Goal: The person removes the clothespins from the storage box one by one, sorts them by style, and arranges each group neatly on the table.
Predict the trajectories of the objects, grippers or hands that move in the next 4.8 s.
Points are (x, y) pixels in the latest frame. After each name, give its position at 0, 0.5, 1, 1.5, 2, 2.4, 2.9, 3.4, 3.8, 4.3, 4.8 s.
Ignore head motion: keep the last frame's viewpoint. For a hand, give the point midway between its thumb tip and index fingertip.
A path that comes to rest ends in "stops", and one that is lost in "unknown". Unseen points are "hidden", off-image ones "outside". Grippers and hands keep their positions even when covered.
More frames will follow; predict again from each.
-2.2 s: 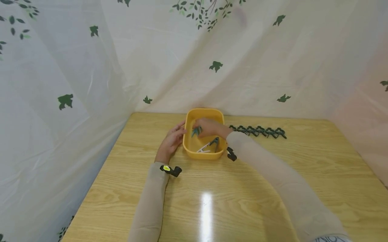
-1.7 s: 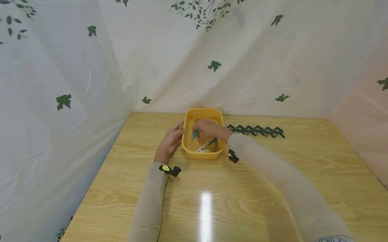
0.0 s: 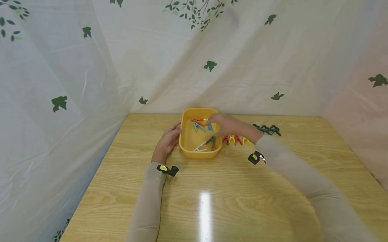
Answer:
small turquoise clothespin: (210, 128) (226, 126) (241, 128) (251, 131) (255, 137) (254, 137) (254, 138) stops
right hand: (211, 131) (225, 128) (241, 130) (251, 133) (255, 138) (254, 138) (254, 138) stops

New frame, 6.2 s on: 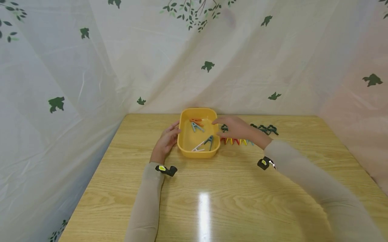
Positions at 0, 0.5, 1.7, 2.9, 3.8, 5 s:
light blue clothespin: (196, 127) (196, 127) (196, 127) (196, 126) (193, 129) (207, 125)
right hand: (215, 129) (203, 128) (202, 130) (205, 131) (203, 128) (218, 125)

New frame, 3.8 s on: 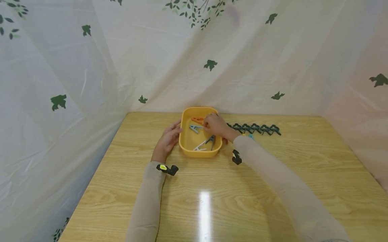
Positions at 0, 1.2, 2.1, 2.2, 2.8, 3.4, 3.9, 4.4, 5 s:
light blue clothespin: (195, 128) (209, 124) (234, 135) (233, 139) (230, 148) (229, 149) stops
right hand: (205, 128) (220, 125) (246, 138) (246, 142) (242, 152) (237, 158) (234, 160) (233, 158) (226, 143)

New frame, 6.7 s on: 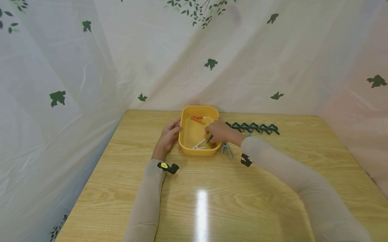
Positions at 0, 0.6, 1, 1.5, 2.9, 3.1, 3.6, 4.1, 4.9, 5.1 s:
dark gray-blue clothespin: (210, 139) (207, 140) (207, 140) (205, 137) (227, 132) (233, 135) (237, 142) (235, 147) stops
right hand: (208, 139) (205, 139) (207, 140) (206, 136) (228, 129) (234, 134) (238, 143) (236, 146) stops

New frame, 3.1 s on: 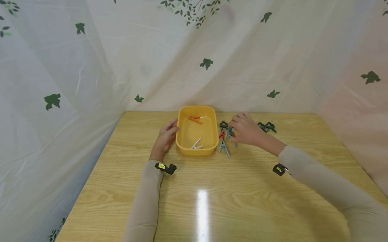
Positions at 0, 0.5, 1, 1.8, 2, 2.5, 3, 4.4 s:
dark gray-blue clothespin: (230, 134) (234, 141) (232, 146) stops
right hand: (230, 133) (234, 141) (233, 145) (231, 146) (231, 146) (227, 139) (215, 124) (201, 123)

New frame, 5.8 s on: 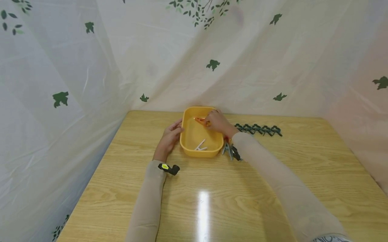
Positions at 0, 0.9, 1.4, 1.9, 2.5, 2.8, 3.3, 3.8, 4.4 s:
orange clothespin: (202, 122) (203, 121) (202, 121) (203, 120) (217, 123) (229, 129) (240, 141) (244, 148) (243, 150)
right hand: (207, 127) (207, 127) (206, 126) (207, 126) (222, 134) (233, 140) (245, 150) (248, 158) (246, 160)

